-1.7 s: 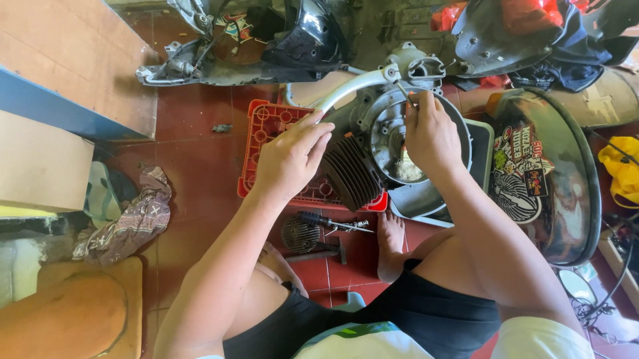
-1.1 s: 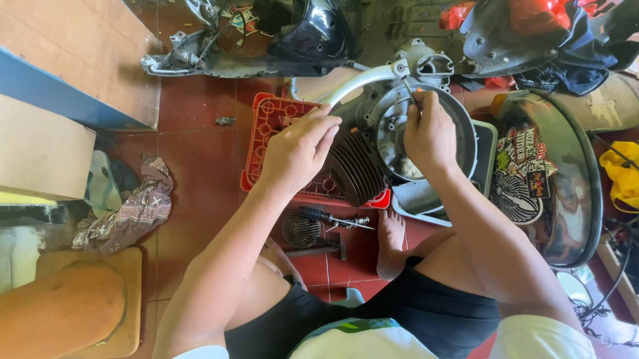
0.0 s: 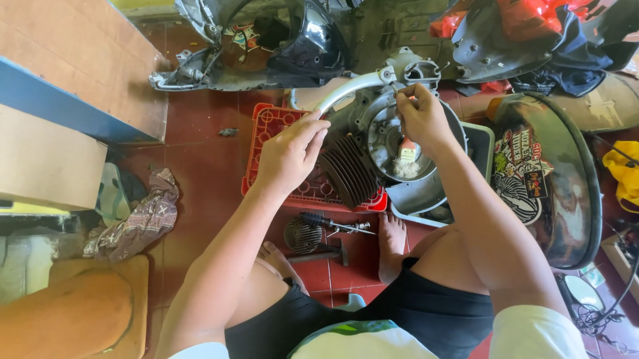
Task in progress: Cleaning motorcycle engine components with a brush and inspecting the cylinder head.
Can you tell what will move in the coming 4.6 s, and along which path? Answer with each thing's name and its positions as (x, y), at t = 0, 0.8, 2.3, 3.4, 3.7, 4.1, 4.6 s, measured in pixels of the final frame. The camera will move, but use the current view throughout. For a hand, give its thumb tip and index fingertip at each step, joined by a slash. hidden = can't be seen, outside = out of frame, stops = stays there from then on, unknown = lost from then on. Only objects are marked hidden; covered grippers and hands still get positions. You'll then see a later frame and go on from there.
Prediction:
thin metal pick: (396, 91) (376, 83) (396, 93) (402, 87) (394, 91) (397, 93) hidden
right hand: (401, 96)/(398, 96) (369, 91)/(367, 86) (399, 100)/(400, 99) (406, 93)/(410, 103) (398, 95)/(398, 92) (405, 105)/(399, 92) (399, 101)/(399, 96)

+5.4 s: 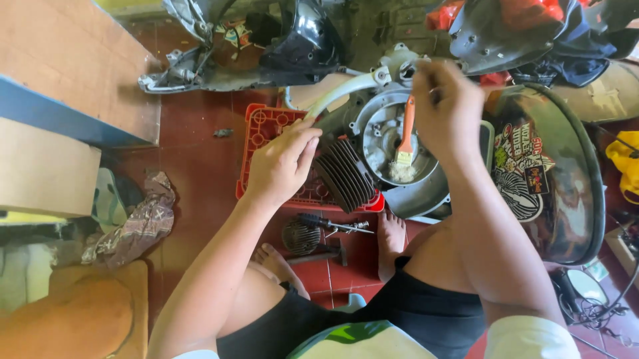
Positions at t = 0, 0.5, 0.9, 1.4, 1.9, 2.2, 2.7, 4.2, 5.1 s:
left hand: (316, 142)/(319, 135) (317, 143)/(320, 137) (317, 143)/(319, 137) (318, 144)/(319, 137) (314, 144)/(317, 138) (317, 146)/(318, 140) (312, 143)/(313, 140) (301, 127)/(304, 131) (265, 173)/(247, 162)
right hand: (419, 82)/(414, 71) (399, 105)/(392, 97) (394, 97)/(398, 99) (394, 90)/(387, 105) (397, 92)/(387, 110) (352, 203)/(352, 195) (376, 201)/(371, 195) (390, 104)/(395, 106) (358, 150)/(382, 125)

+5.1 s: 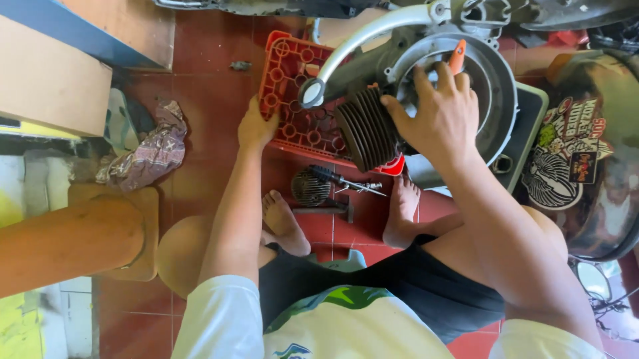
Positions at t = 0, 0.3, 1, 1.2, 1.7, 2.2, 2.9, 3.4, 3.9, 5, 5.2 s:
thin metal pick: hidden hidden hidden hidden hidden hidden hidden hidden (339, 223) (368, 204) (368, 204)
round finned cylinder head: (310, 186) (310, 186) (310, 186) (310, 186) (310, 186) (315, 183) (308, 184) (282, 196) (268, 205) (311, 172) (315, 174)
left hand: (277, 111)/(259, 96) (279, 127)/(265, 118) (285, 136)/(262, 125) (253, 156)/(243, 152) (331, 200)/(293, 173) (332, 192)/(297, 167) (323, 197)/(292, 171) (276, 185)/(263, 182) (194, 188)/(247, 158) (265, 169)/(267, 191) (309, 186)/(273, 170)
right hand: (385, 96)/(419, 68) (398, 95)/(424, 78) (408, 99)/(426, 78) (394, 124)/(393, 108) (367, 211)/(367, 212) (350, 203)/(353, 203) (329, 180)/(337, 184) (286, 204)/(289, 183) (313, 198)/(318, 212) (406, 177)/(403, 174) (417, 163)/(410, 161)

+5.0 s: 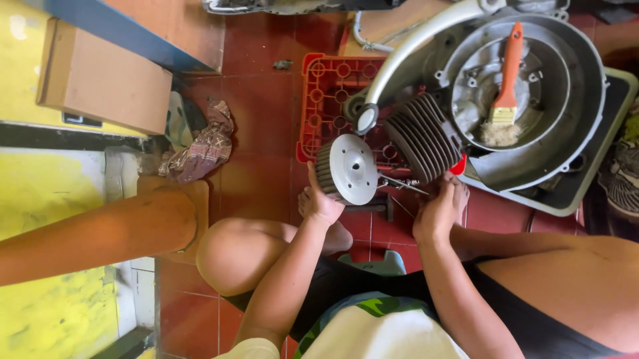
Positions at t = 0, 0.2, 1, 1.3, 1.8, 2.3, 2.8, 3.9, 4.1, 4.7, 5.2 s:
round finned cylinder head: (346, 170) (351, 171) (364, 171) (363, 172) (360, 170) (371, 160) (363, 172) (349, 188) (355, 180) (365, 169) (370, 172)
left hand: (301, 167)/(304, 187) (344, 183)/(310, 167) (323, 177)/(312, 177) (329, 181)/(316, 179) (327, 168)/(330, 173) (341, 147)/(351, 149) (313, 169)/(310, 181) (291, 179)/(331, 152) (295, 175)/(332, 148) (313, 172)/(336, 143) (342, 184)/(343, 146)
right hand: (447, 176)/(444, 173) (458, 162)/(451, 159) (463, 158)/(446, 163) (456, 167)/(446, 168) (454, 169)/(452, 162) (456, 168)/(453, 162) (457, 171)/(455, 164) (361, 226)/(380, 178) (348, 222)/(383, 167) (363, 203)/(391, 161) (368, 209)/(396, 171)

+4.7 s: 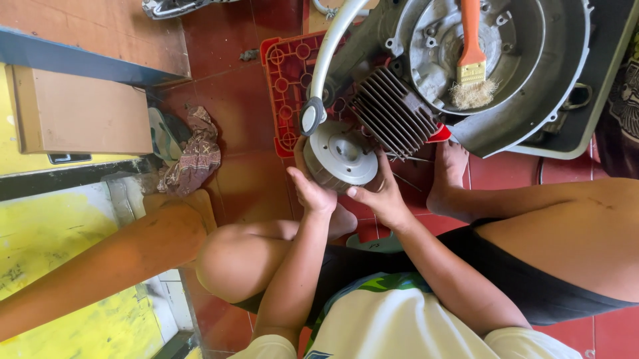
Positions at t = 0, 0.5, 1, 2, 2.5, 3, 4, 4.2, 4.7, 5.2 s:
round finned cylinder head: (340, 157) (345, 160) (347, 159) (352, 153) (362, 148) (358, 147) (352, 149) (352, 155) (358, 153) (360, 153)
engine crankcase with cylinder and kick-start lever: (440, 52) (440, 52) (440, 52) (440, 52) (440, 52) (440, 52) (435, 52) (433, 58) (454, 51) (464, 48)
left hand: (286, 171)/(307, 134) (315, 179)/(313, 137) (339, 175)/(314, 135) (355, 172)/(322, 126) (361, 164)/(324, 114) (343, 170)/(314, 127) (327, 169)/(318, 127) (337, 186)/(320, 130) (330, 171)/(323, 129) (331, 172)/(325, 132)
right hand: (347, 191)/(371, 139) (354, 195)/(380, 147) (363, 190)/(377, 147) (386, 159)/(375, 134) (422, 151)/(365, 137) (422, 124)/(427, 120) (397, 99)/(407, 113) (405, 105)/(411, 110) (489, 155)/(473, 141) outside/(543, 7)

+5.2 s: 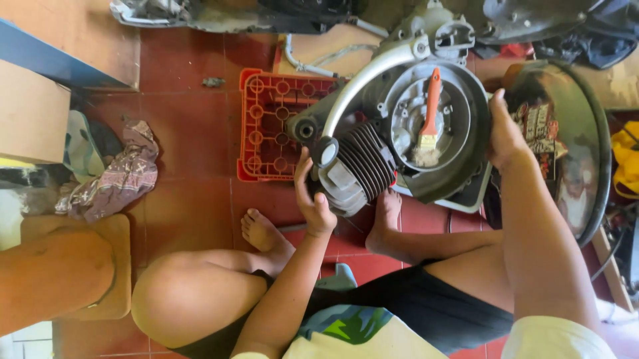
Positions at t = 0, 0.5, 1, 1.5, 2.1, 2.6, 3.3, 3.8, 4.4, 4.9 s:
round finned cylinder head: (339, 185) (335, 187) (300, 203) (309, 227) (288, 206) (278, 195) (284, 203) stops
engine crankcase with cylinder and kick-start lever: (414, 119) (410, 119) (407, 119) (409, 119) (409, 119) (410, 114) (408, 116) (406, 119) (402, 110) (398, 93)
dark metal hammer: (296, 227) (296, 227) (296, 227) (296, 227) (296, 227) (296, 227) (296, 227) (296, 227) (331, 225) (331, 262)
left hand: (318, 199)/(312, 163) (350, 201)/(312, 158) (311, 215)/(287, 175) (320, 242)/(313, 211) (290, 226)/(302, 197) (288, 208)/(301, 193) (322, 210)/(320, 209) (320, 215)/(319, 216) (325, 229)/(324, 212) (302, 206)/(294, 195)
right hand: (503, 93)/(466, 103) (491, 88)/(473, 97) (493, 91)/(478, 104) (515, 75)/(501, 83) (514, 76)/(527, 50) (478, 84)/(472, 101) (476, 84)/(473, 103) (476, 85)/(471, 103) (474, 77)/(470, 97) (467, 56)/(475, 72)

